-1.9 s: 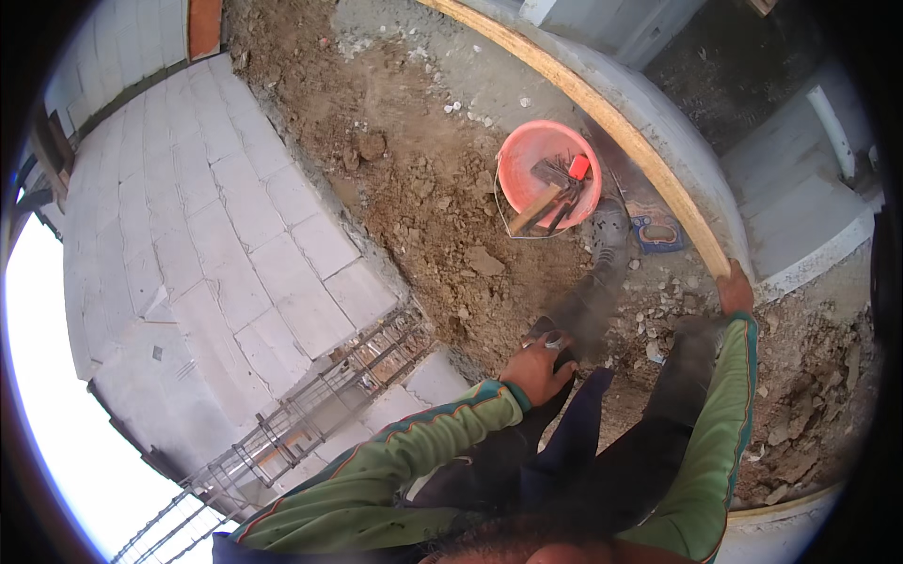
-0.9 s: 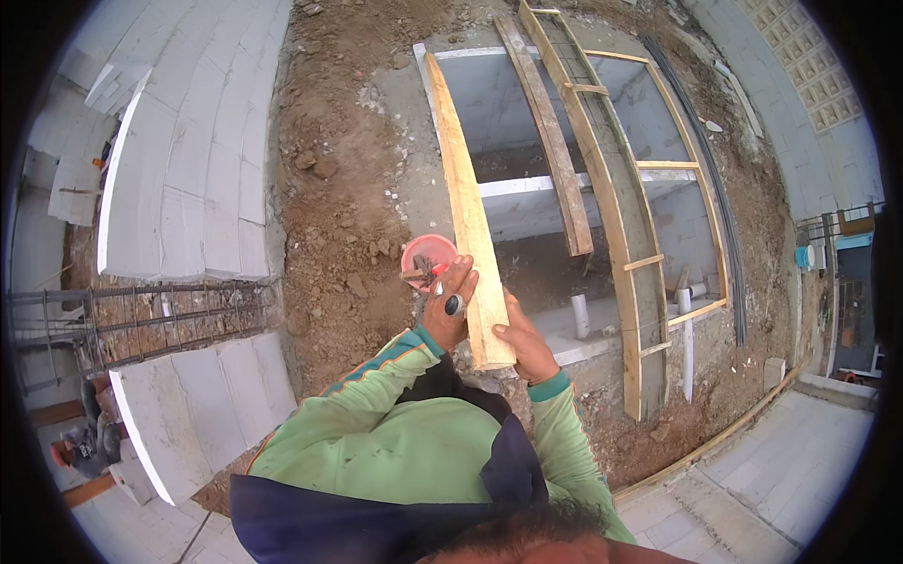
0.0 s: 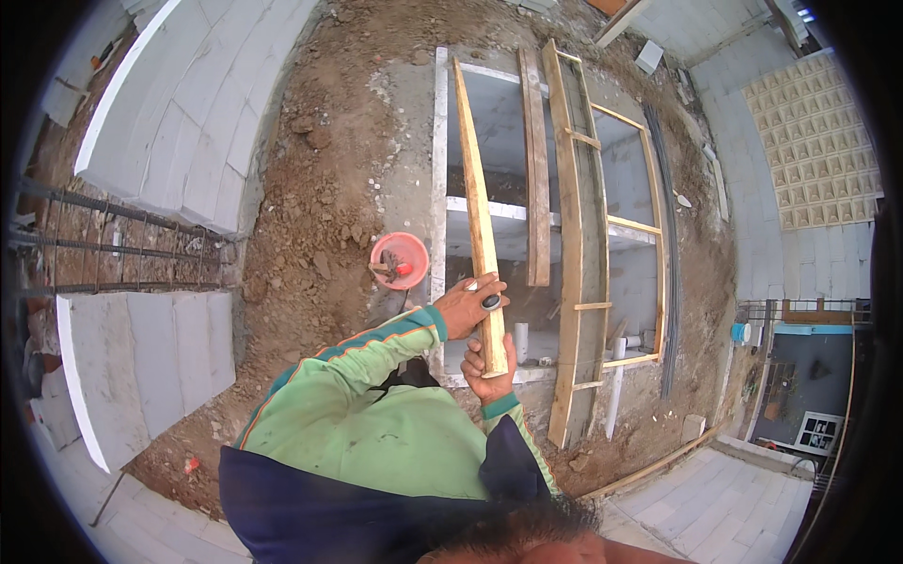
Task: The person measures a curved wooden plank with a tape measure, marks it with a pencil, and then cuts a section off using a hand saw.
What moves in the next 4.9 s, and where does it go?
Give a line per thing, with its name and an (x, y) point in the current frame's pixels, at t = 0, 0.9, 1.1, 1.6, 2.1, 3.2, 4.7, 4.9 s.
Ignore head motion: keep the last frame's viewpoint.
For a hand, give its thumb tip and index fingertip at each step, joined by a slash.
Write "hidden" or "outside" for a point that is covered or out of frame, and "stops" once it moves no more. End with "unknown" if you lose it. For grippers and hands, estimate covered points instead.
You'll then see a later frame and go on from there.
long light wooden plank: (476, 195) (470, 193) (470, 198) (466, 218) (461, 217) (357, 182) (410, 87) (467, 81)
left hand: (482, 316)/(506, 300) (490, 267)/(476, 263) (494, 261)/(484, 266) (483, 287)/(475, 287) (473, 277)/(469, 281) (327, 235)/(329, 242) (239, 207)/(235, 204) (281, 123)/(278, 120)
right hand: (513, 333)/(482, 327) (493, 343)/(468, 333) (493, 352)/(470, 340) (485, 381)/(469, 375) (477, 369)/(456, 379) (490, 399)/(488, 400) (388, 78)/(392, 91) (461, 53)/(464, 71)

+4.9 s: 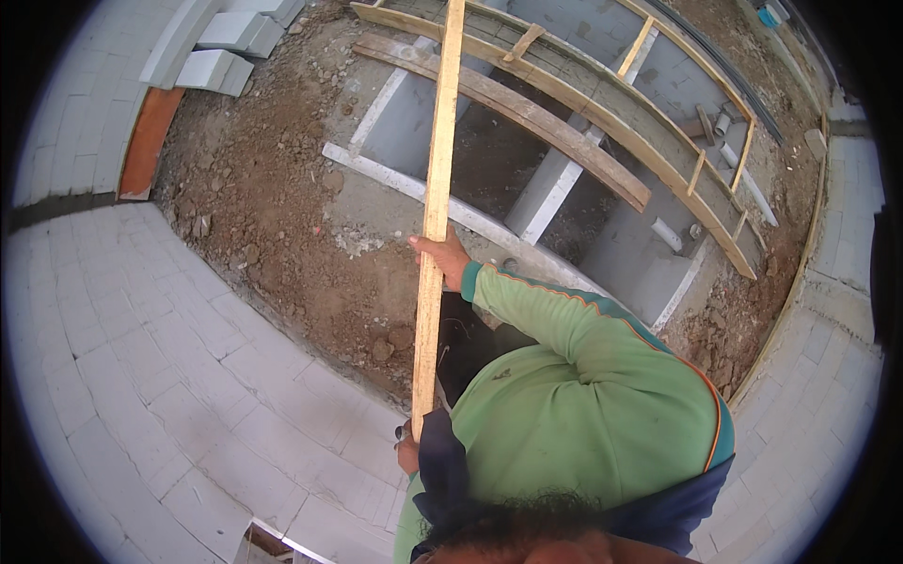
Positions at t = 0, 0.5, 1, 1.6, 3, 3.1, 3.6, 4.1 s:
long light wooden plank: (436, 219) (513, 217) (505, 220) (520, 238) (521, 238) (520, 232) (499, 224) (480, 215)
left hand: (431, 444)/(421, 438) (302, 263)/(298, 250) (366, 148)/(377, 142) (407, 176)/(418, 173) (395, 170)/(405, 164) (395, 169)/(405, 164) (398, 178)/(403, 176) (403, 178)/(405, 171)
right hand: (412, 246)/(428, 229) (482, 200)/(481, 203) (513, 210)/(503, 214) (521, 228)/(514, 230) (522, 243)/(531, 238) (525, 243)/(533, 236) (537, 250)/(544, 242) (543, 256)/(552, 248)

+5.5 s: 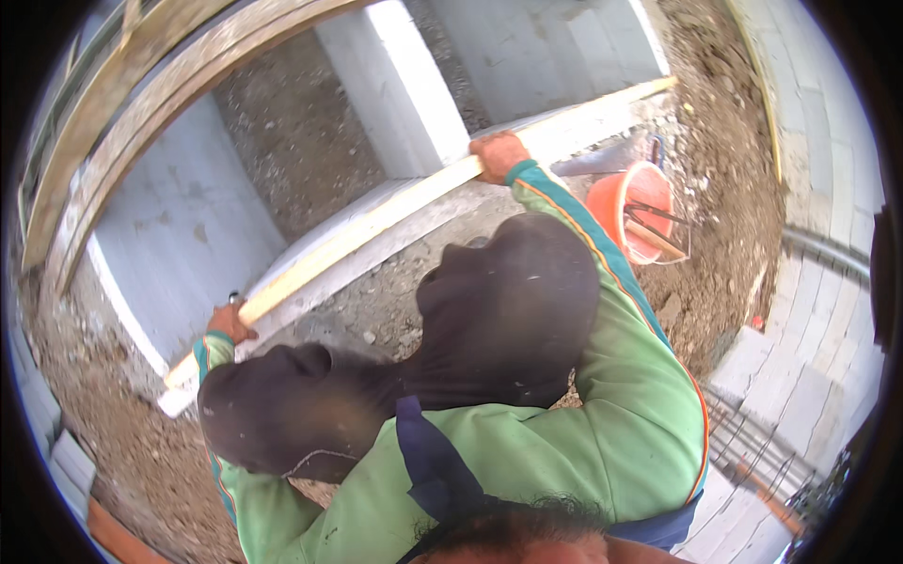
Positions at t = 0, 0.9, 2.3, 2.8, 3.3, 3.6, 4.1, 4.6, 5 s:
long light wooden plank: (440, 183) (450, 162) (441, 171) (434, 168) (448, 174) (424, 194) (392, 206) (383, 211) (381, 213)
left hand: (256, 335)/(243, 301) (237, 311)/(229, 299) (240, 314)/(228, 297) (239, 310)/(226, 297) (249, 317)/(235, 295) (243, 320)/(241, 297) (254, 298)/(252, 282) (271, 300)/(258, 278) (271, 302)/(259, 280)
right hand: (480, 173)/(483, 157) (466, 177)/(462, 164) (465, 177)/(463, 163) (464, 177)/(461, 163) (473, 179)/(471, 164) (482, 174)/(479, 160) (497, 170)/(492, 152) stops

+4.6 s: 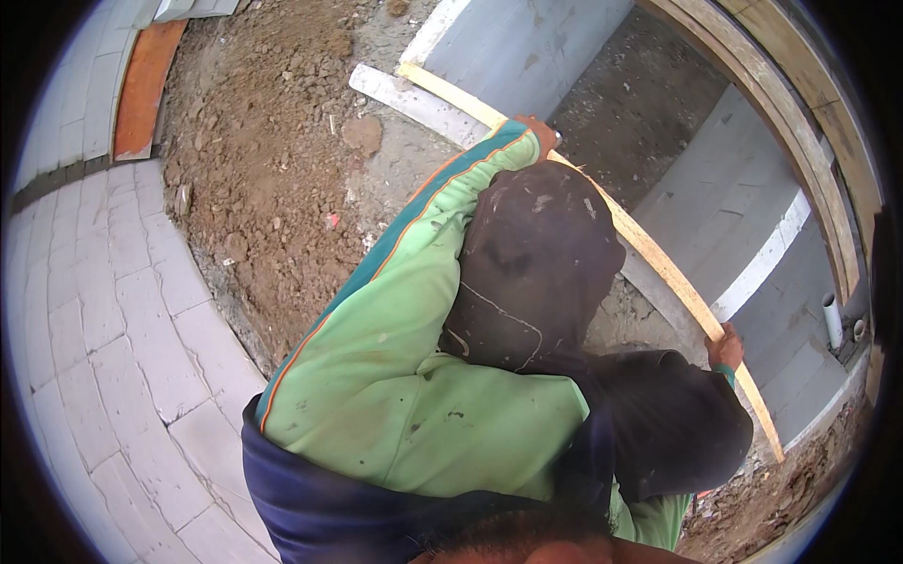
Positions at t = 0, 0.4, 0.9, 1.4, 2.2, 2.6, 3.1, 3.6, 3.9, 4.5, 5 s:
long light wooden plank: (656, 257) (654, 255) (662, 267) (662, 277) (700, 306) (699, 298) (688, 302) (684, 295) (682, 291) (732, 356) (682, 298)
left hand: (536, 167)/(546, 145) (533, 168)/(545, 147) (516, 158)/(532, 150) (520, 154)/(533, 147) (513, 153)/(535, 132) (516, 151)/(535, 136) (512, 152)/(533, 138) (522, 164)/(539, 140) (522, 166)/(544, 138) unknown
right hand: (709, 339)/(721, 327) (710, 342)/(720, 329) (709, 334)/(720, 320) (703, 341)/(710, 330) (690, 326)/(716, 306) (703, 317)/(714, 310) (702, 322)/(712, 317) (696, 318)/(715, 315) (703, 308)/(711, 319) (686, 316)/(690, 328) (702, 313)/(711, 326)

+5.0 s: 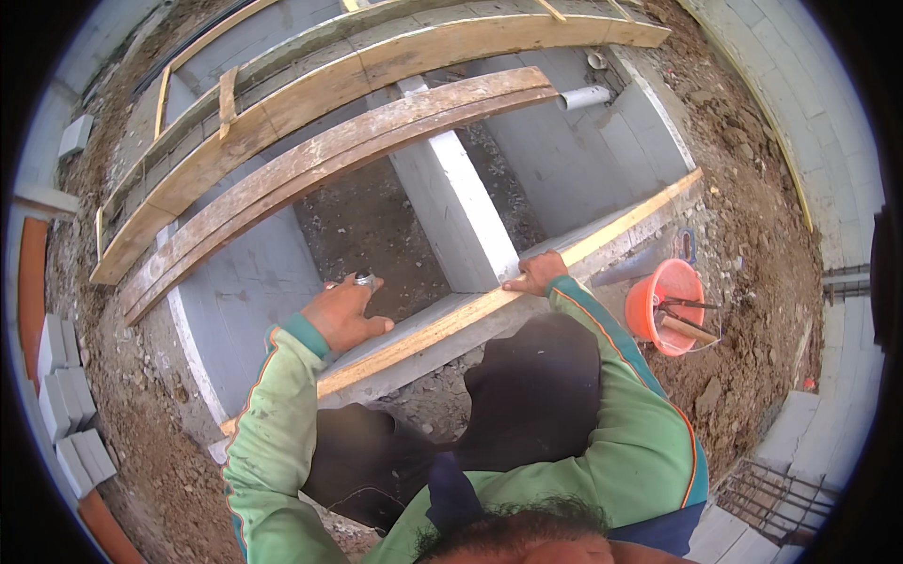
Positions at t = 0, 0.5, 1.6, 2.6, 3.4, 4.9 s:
long light wooden plank: (487, 303) (490, 295) (486, 292) (467, 307) (459, 319) (567, 247)
left hand: (385, 324)/(373, 275) (384, 323)/(378, 286) (315, 305)/(303, 289) (349, 303)/(334, 283) (371, 322)/(355, 303) (356, 556)/(339, 547)
right hand: (505, 288)/(527, 273) (494, 289)/(519, 276) (490, 285)/(518, 275) (505, 274)/(525, 263) (513, 267)/(516, 250) (664, 375)/(664, 363)

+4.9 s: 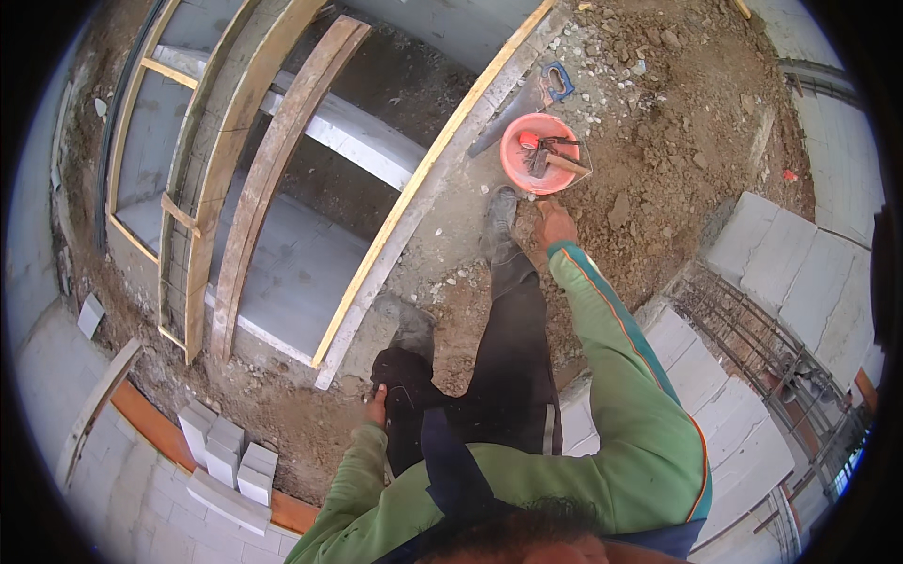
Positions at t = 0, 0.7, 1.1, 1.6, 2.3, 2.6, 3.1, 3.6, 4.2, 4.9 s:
red tape measure: (528, 141) (534, 173) (565, 282) (581, 257) (757, 68) (810, 56) hidden hidden hidden outside
left hand: (384, 386)/(384, 387) (424, 349)/(386, 354) (545, 269)/(528, 256) (583, 246)/(565, 230) (673, 3)/outside outside outside outside outside outside
right hand: (537, 217)/(540, 205) (540, 190)/(533, 181) (580, 278)/(562, 248) (568, 290)/(583, 213) (748, 86)/(731, 56) (782, 77)/(773, 62) unknown

